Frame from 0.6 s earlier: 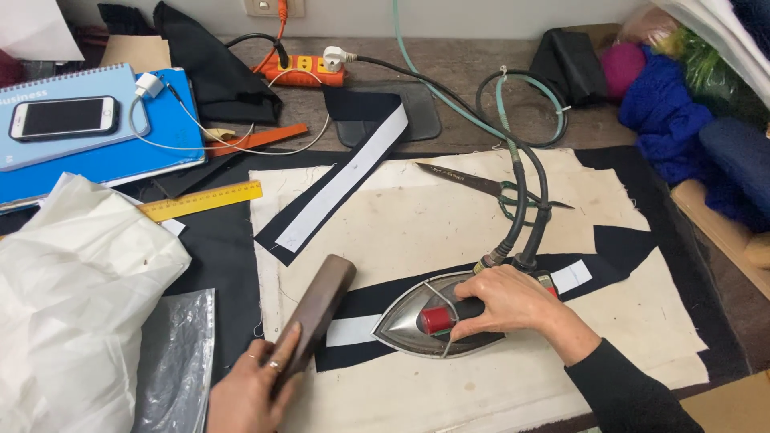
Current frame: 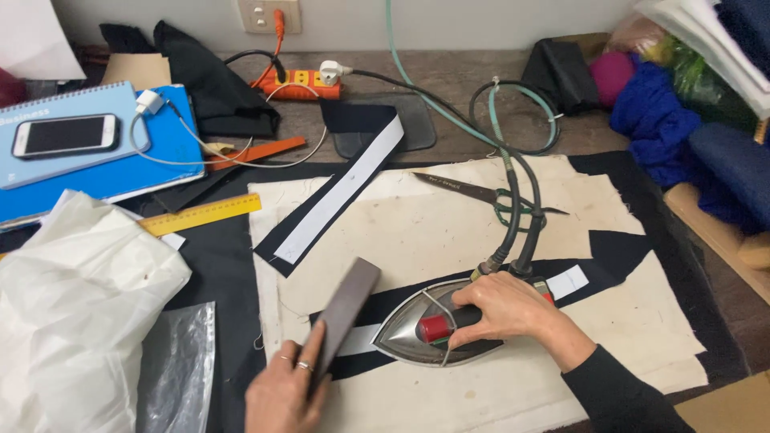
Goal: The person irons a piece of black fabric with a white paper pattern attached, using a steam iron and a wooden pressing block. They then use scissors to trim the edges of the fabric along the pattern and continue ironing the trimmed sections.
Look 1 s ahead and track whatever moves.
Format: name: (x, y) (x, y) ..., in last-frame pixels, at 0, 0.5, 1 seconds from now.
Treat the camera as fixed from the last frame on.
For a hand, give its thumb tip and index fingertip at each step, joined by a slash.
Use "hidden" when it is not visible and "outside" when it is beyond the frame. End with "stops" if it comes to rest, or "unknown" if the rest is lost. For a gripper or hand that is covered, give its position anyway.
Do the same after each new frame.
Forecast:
wooden pressing block: (340, 320) (359, 322) (359, 322)
left hand: (327, 378)/(317, 323) (291, 306)/(280, 283) (295, 250)/(275, 240)
right hand: (446, 346)/(484, 309) (567, 194)/(557, 197) (530, 225)/(519, 198)

